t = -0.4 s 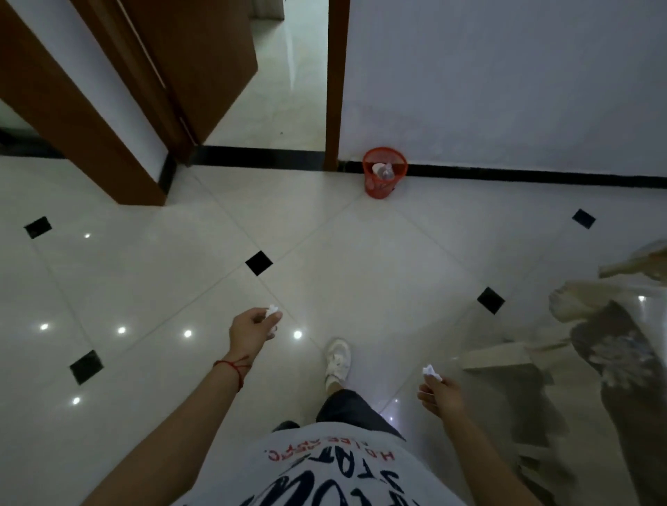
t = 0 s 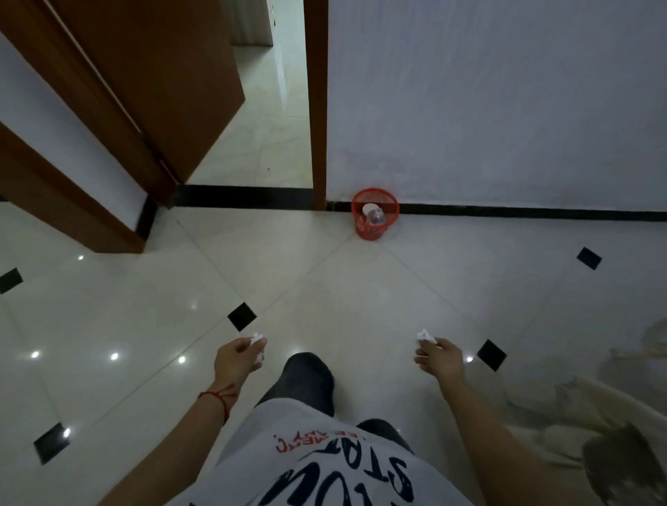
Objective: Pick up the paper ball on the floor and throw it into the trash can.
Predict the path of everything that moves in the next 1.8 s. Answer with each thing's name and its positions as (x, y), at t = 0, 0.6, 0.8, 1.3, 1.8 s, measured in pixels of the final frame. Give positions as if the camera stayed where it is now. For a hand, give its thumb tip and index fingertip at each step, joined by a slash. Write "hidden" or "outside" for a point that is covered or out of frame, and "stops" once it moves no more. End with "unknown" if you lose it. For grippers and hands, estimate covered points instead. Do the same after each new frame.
crumpled white paper ball: (257, 343) (341, 169) (366, 145) (375, 180) (365, 195)
crumpled white paper ball: (425, 337) (453, 217) (458, 208) (433, 182) (396, 194)
left hand: (264, 338)/(264, 350) (346, 169)/(345, 173) (370, 144)/(370, 147) (379, 178)/(376, 181) (369, 193)/(367, 197)
right hand: (419, 338)/(421, 345) (448, 217)/(447, 221) (452, 210)/(452, 210) (429, 184)/(430, 184) (394, 196)/(394, 197)

